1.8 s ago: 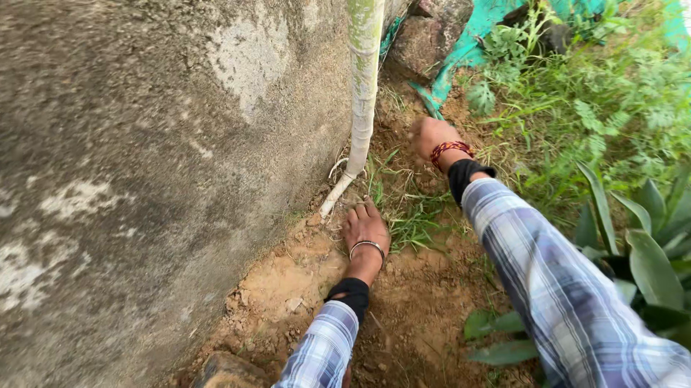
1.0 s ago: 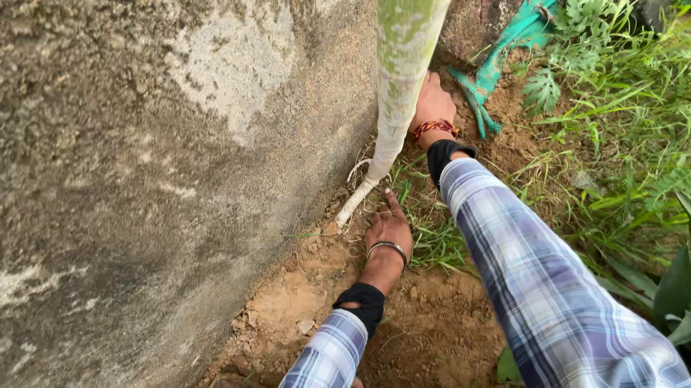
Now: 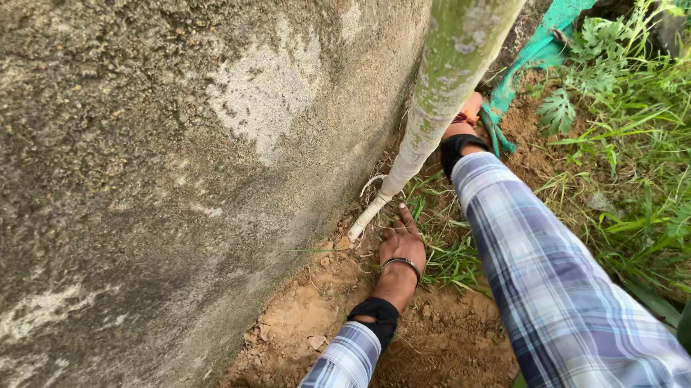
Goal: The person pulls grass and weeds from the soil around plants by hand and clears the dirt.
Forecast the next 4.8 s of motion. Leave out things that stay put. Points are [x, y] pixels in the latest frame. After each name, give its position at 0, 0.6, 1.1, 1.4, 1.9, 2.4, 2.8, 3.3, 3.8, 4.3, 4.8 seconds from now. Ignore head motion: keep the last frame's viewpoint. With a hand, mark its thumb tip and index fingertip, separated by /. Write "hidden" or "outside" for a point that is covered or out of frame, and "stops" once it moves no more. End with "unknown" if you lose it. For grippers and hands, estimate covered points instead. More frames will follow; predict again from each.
bunch of green grass and weeds: [443, 250] [443, 250] [445, 256] [479, 260] [478, 226] [486, 241] [413, 250] [431, 236] [444, 213] [441, 212] [438, 212]
left hand: [411, 243]/[398, 203] [409, 231]/[398, 197] [428, 234]/[405, 209] [471, 297]/[464, 227] [440, 229]/[446, 204] [464, 248]/[467, 244] [418, 262]/[416, 252] [431, 232]/[446, 213] [432, 222]/[444, 193] [430, 221]/[438, 194] [432, 218]/[436, 194]
right hand: [456, 78]/[440, 72] [451, 128]/[451, 120] [520, 173]/[528, 166] [537, 183]/[548, 173] [540, 192]/[543, 190] [523, 188]/[535, 185] [527, 199]/[529, 197] [529, 190]/[535, 188] [551, 143]/[556, 136] [572, 159]/[584, 157] [562, 156]/[568, 165]

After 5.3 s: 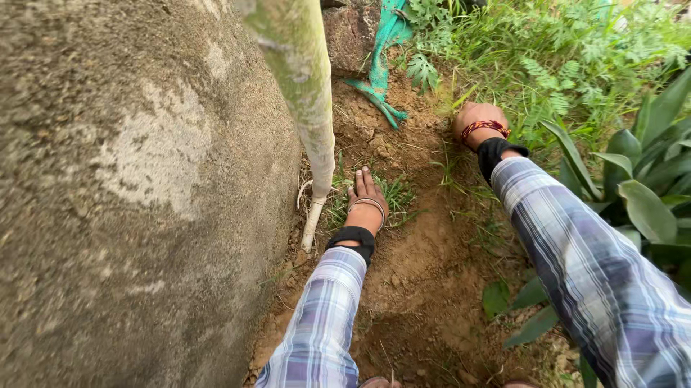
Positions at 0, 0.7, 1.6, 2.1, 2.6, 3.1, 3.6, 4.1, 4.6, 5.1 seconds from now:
bunch of green grass and weeds: [378, 196] [347, 190] [381, 212] [381, 219] [382, 218] [384, 213] [359, 234] [383, 214] [378, 224] [376, 226]
left hand: [375, 204]/[372, 180] [365, 217]/[370, 193] [370, 216]/[363, 192] [369, 224]/[364, 202] [367, 223]/[364, 196] [370, 223]/[365, 199] [358, 223]/[345, 194] [379, 210]/[354, 199] [351, 230]/[342, 203] [350, 226]/[345, 208]
right hand: [462, 117]/[467, 118] [363, 148]/[370, 151] [437, 176]/[461, 149] [461, 168]/[477, 158] [464, 158]/[468, 167] [437, 185]/[439, 190] [417, 209]/[408, 220] [397, 242]/[398, 227] [468, 244]/[485, 253] [428, 239]/[420, 240]

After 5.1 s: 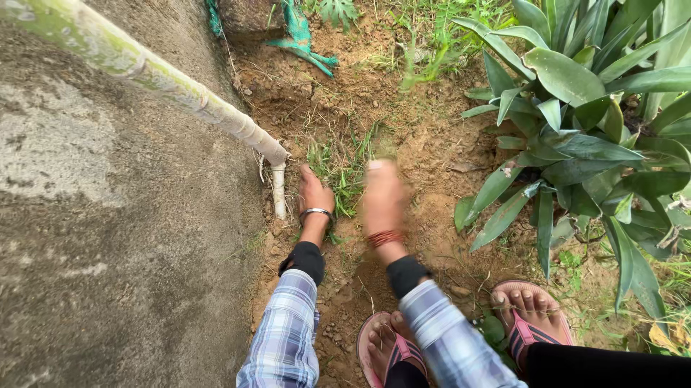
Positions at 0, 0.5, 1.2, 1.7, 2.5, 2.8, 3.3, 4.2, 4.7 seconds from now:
bunch of green grass and weeds: [343, 178] [331, 173] [342, 177] [344, 177] [344, 180] [343, 178] [343, 178] [335, 176] [316, 179]
fern-like leafy weed sprig: hidden hidden hidden hidden [460, 30] [435, 40] [444, 51] [410, 141] [423, 137]
left hand: [319, 185]/[309, 171] [318, 171]/[316, 171] [324, 187]/[306, 168] [324, 186]/[310, 170] [322, 187]/[309, 169] [321, 188]/[308, 170] [322, 188]/[308, 172] [325, 180]/[294, 170] [313, 182]/[307, 180]
right hand: [376, 168]/[372, 172] [338, 172]/[341, 170] [386, 78]/[390, 43] [388, 60]/[403, 55] [406, 66]/[410, 71] [396, 76]/[406, 78] [420, 85]/[425, 99] [371, 155]/[377, 153] [320, 203]/[314, 189]

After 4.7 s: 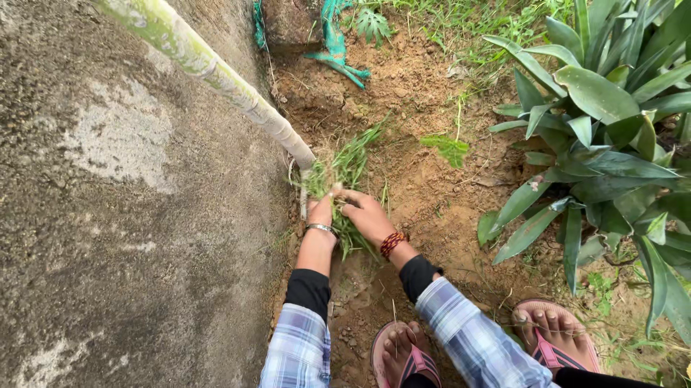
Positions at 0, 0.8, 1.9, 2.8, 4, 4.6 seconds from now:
bunch of green grass and weeds: [341, 183] [355, 220] [372, 187] [373, 184] [363, 195] [366, 165]
left hand: [338, 186]/[332, 184] [347, 236]/[352, 199] [370, 195]/[364, 180] [372, 196]/[365, 183] [369, 206]/[368, 178] [355, 174]/[351, 158]
right hand: [344, 206]/[339, 193] [366, 208]/[358, 208] [425, 113]/[430, 96] [469, 98]/[477, 103] [376, 154]/[385, 159] [407, 85]/[408, 76]

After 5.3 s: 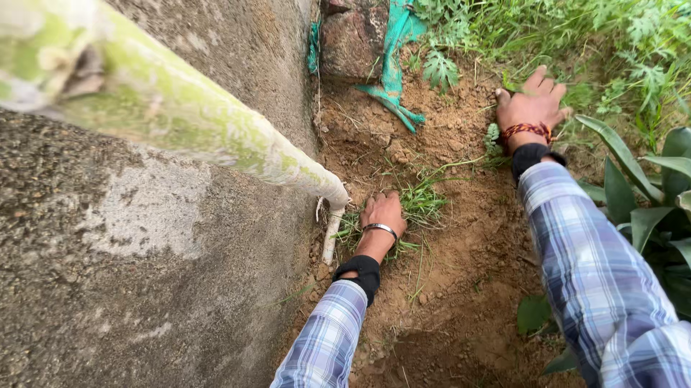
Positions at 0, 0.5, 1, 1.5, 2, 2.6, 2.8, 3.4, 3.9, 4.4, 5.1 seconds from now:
bunch of green grass and weeds: [402, 210] [403, 208] [401, 211] [399, 205] [402, 200] [405, 234] [392, 244] [396, 254] [390, 251] [370, 251] [369, 257]
tuft of long grass: [545, 70] [548, 77] [538, 90] [536, 103] [479, 117] [456, 196] [410, 205] hidden hidden hidden hidden
left hand: [399, 222]/[391, 200] [399, 220]/[392, 198] [397, 219]/[391, 199] [398, 218]/[390, 197] [396, 212]/[390, 193] [382, 239]/[396, 220] [365, 249]/[390, 226] [380, 248]/[396, 238] [380, 260]/[383, 248] [363, 270]/[352, 253] [362, 269]/[351, 252]
right hand: [504, 95]/[548, 70] [513, 93]/[541, 96] [509, 93]/[525, 119] [509, 103]/[512, 119] [463, 120]/[458, 135] [480, 199]/[467, 214] [423, 210]/[415, 224] [459, 225]/[470, 211] [446, 227]/[452, 208] [397, 198]/[383, 175] [371, 171]/[356, 147]

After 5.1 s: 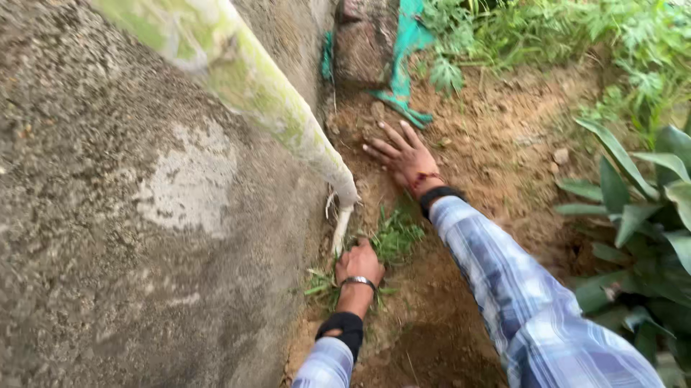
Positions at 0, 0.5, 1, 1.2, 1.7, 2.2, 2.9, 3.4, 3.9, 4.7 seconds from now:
bunch of green grass and weeds: [378, 250] [385, 244] [376, 234] [374, 242] [372, 252] [379, 243] [373, 239] [379, 239] [378, 238] [348, 218]
left hand: [372, 262]/[361, 245] [373, 258]/[363, 243] [367, 253]/[360, 240] [370, 253]/[359, 238] [372, 257]/[361, 245] [376, 260]/[363, 247] [371, 254]/[360, 243] [372, 250]/[364, 242] [373, 258]/[356, 230] [346, 244]/[305, 212]
right hand: [379, 167]/[364, 143] [418, 140]/[434, 99] [438, 186]/[466, 149] [421, 184]/[442, 153] [382, 191]/[379, 178] [418, 204]/[417, 191] [364, 153]/[350, 122] [416, 124]/[437, 87] [427, 173]/[414, 154] [398, 258]/[392, 225]

